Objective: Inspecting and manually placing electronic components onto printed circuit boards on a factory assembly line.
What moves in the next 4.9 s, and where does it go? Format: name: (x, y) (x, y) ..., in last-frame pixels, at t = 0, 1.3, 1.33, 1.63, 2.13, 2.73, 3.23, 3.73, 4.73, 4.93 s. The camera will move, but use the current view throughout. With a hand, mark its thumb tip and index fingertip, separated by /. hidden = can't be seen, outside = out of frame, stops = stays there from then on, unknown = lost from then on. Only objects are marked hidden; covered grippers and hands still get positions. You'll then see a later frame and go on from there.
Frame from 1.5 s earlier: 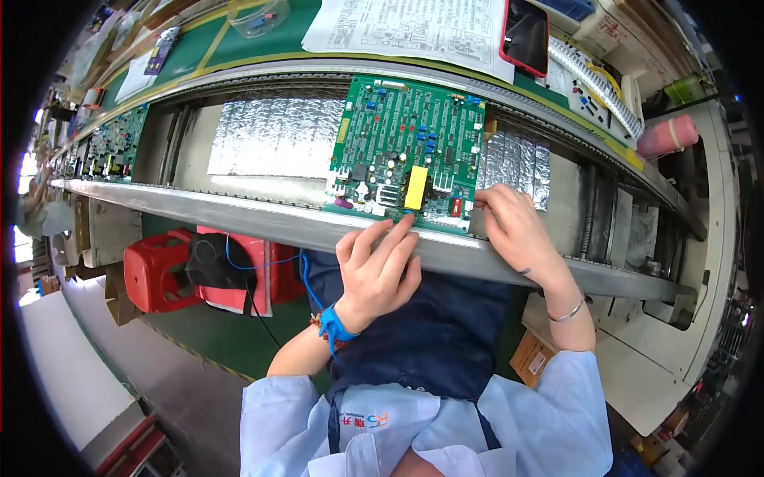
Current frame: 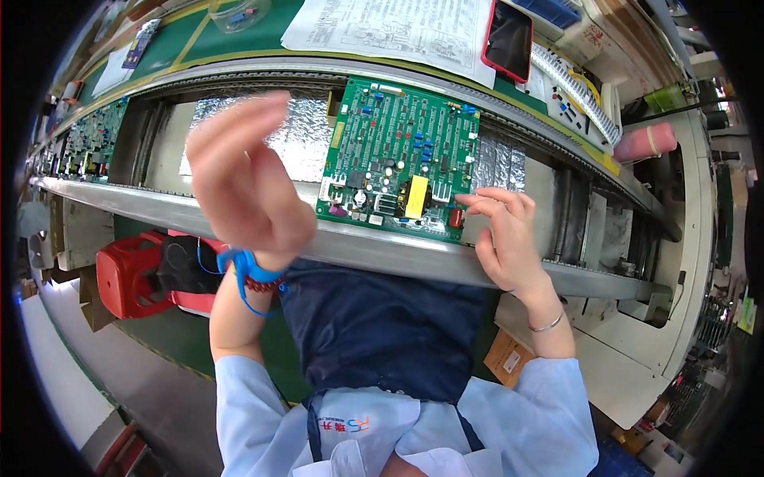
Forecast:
left hand: (261, 139)/(271, 113) (258, 42)/(272, 27) (259, 43)/(273, 28) (266, 43)/(281, 29) (260, 40)/(276, 26) stops
right hand: (483, 235)/(467, 211) (487, 236)/(477, 217) (493, 233)/(483, 213) (510, 220)/(498, 192) (493, 192)/(473, 163) (522, 151)/(514, 131) (521, 155)/(508, 134) (494, 165)/(477, 154) (490, 166)/(470, 157) (490, 167)/(471, 158)

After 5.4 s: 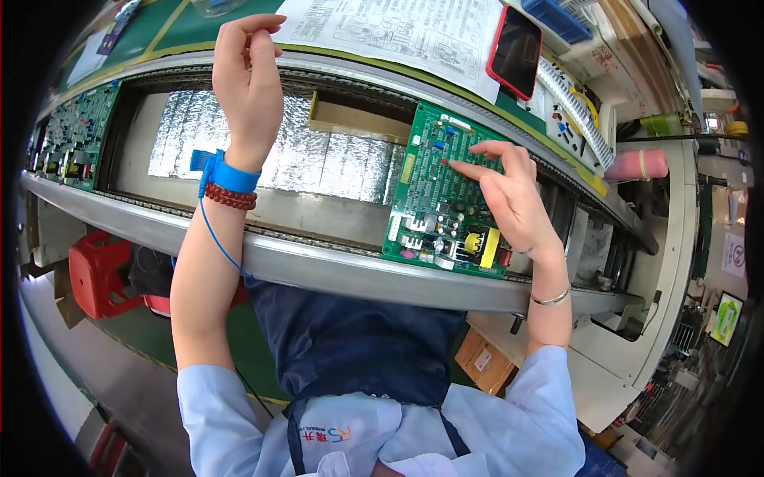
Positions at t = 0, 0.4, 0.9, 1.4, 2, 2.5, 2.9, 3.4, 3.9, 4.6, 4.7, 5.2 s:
green circuit board with yellow transformer: (457, 188) (457, 188) (457, 188) (457, 188) (509, 214) (568, 238) (591, 247) (605, 256) (609, 260) (625, 262) (625, 259) (633, 263)
left hand: (263, 32)/(282, 19) (267, 30)/(285, 16) (268, 30)/(288, 18) (262, 32)/(280, 24) (251, 40)/(267, 30) (235, 42)/(252, 31) (225, 47)/(242, 34) (225, 48)/(241, 35) (228, 48)/(244, 35) (122, 85)/(131, 63) (82, 132)/(87, 111) (61, 210)/(62, 206)
right hand: (485, 182)/(463, 167) (507, 182)/(490, 157) (508, 213)/(511, 178) (425, 238)/(426, 197) (396, 241)/(407, 218) (480, 246)/(494, 234) (522, 247)/(536, 239) (552, 247)/(567, 236) (565, 249)/(579, 240) (591, 256)/(604, 249) (595, 255)/(607, 249) (607, 251)/(615, 245)

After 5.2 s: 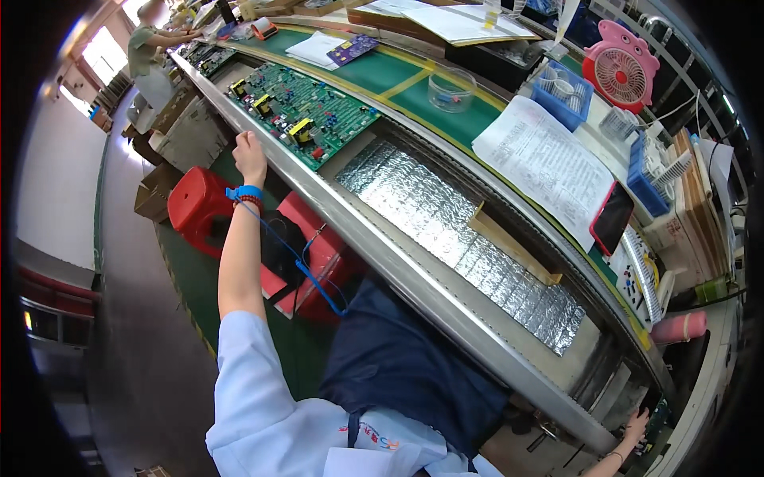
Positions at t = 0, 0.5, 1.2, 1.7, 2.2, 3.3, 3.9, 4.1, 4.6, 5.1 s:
green circuit board with yellow transformer: (331, 124) (330, 125) (338, 136) (401, 175) (480, 240) (500, 256) (517, 275) stops
left hand: (250, 134)/(249, 132) (272, 134)/(269, 127) (277, 139)/(275, 138) (322, 176)/(318, 174) (407, 249)/(403, 244) (430, 285)/(439, 271) (434, 288)/(449, 275) (438, 280)/(455, 262) (440, 264)/(461, 245) (476, 295)/(497, 278)
right hand: (637, 409)/(646, 407) (645, 378)/(653, 374) (625, 333)/(631, 324) (599, 288)/(601, 280) (563, 242)/(569, 234) (473, 269)/(474, 256) (564, 280)/(565, 273) (575, 281)/(576, 275) stops

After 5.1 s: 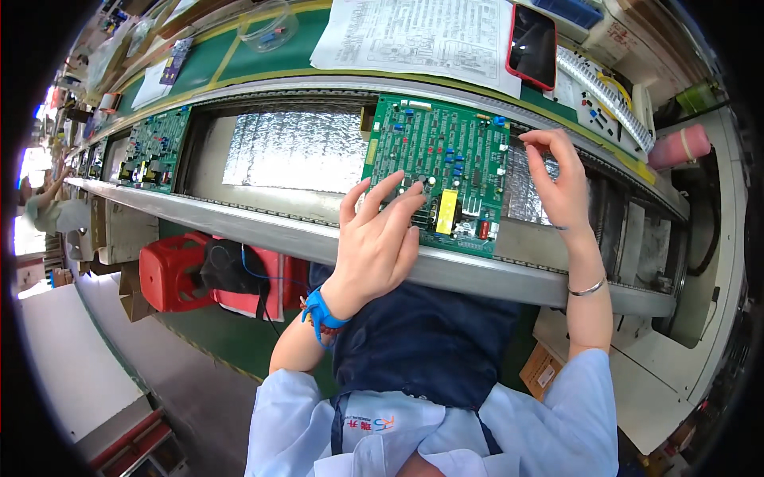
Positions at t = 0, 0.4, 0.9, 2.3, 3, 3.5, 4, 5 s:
left hand: (404, 227)/(418, 196) (400, 226)/(420, 200) (408, 260)/(421, 233) (500, 297)/(509, 265) (496, 308)/(514, 286) (301, 79)/(313, 52) (333, 92)/(345, 77) (337, 93)/(352, 85)
right hand: (529, 150)/(527, 141) (531, 151)/(528, 141) (532, 151)/(527, 141) (537, 195)/(544, 177) (523, 226)/(541, 215) (535, 186)/(534, 177) (516, 205)/(508, 197) (571, 160)/(564, 130)

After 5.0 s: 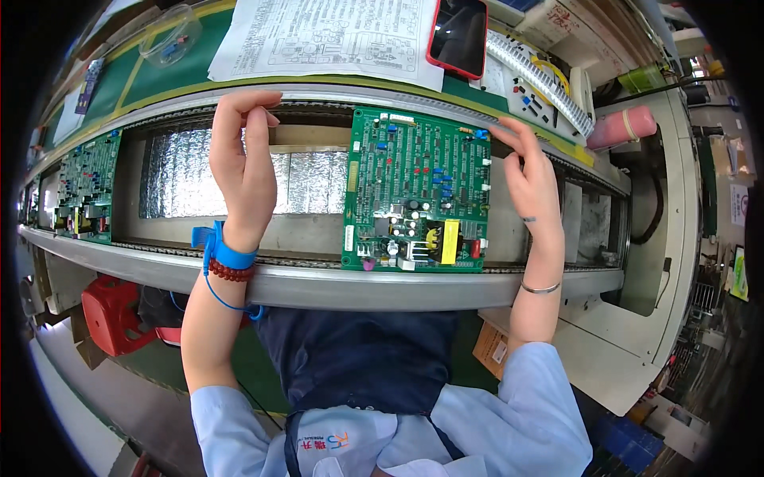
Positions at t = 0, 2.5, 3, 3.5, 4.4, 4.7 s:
green circuit board with yellow transformer: (418, 188) (418, 188) (418, 188) (418, 188) (471, 205) (508, 212)
left hand: (258, 108)/(275, 97) (249, 101)/(265, 90) (244, 101)/(263, 87) (246, 98)/(261, 87) (60, 229)/(56, 219) (64, 238)/(67, 235)
right hand: (513, 155)/(505, 125) (473, 182)/(437, 165) (476, 177)/(444, 164) (507, 165)/(476, 163) (394, 243)/(400, 226) (440, 233)/(442, 212)

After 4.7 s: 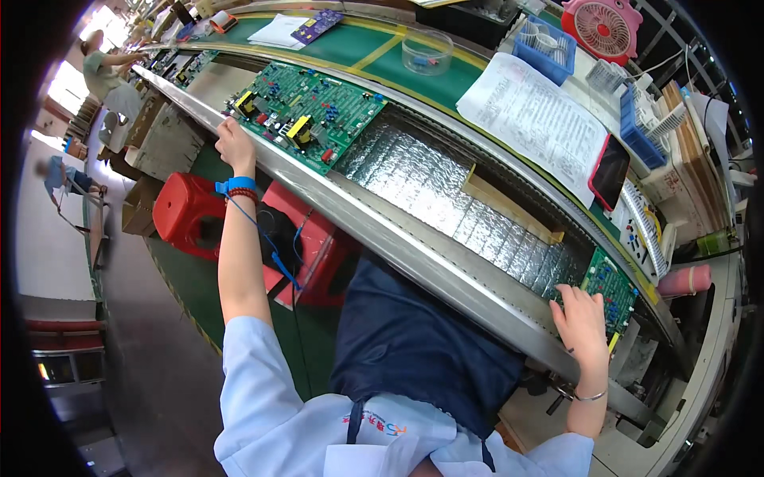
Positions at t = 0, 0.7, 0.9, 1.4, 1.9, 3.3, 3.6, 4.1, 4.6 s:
green circuit board with yellow transformer: (606, 301) (631, 325) (630, 324) (635, 332) stops
green circuit board with yellow transformer: (327, 123) (335, 122) (331, 125) (367, 142) (444, 192) (491, 226) stops
left hand: (233, 120)/(232, 120) (298, 142)/(296, 127) (293, 145)/(290, 129) (332, 165)/(332, 146) (429, 234)/(433, 209) (437, 286)/(447, 271) (452, 294)/(465, 274) (463, 286)/(481, 267) (476, 313)/(494, 298)
right hand: (555, 304)/(562, 291) (587, 321)/(595, 312) (585, 310)/(591, 302) (577, 222)/(582, 211) (560, 203)/(563, 201) (536, 234)/(536, 227) (560, 238)/(561, 233) stops

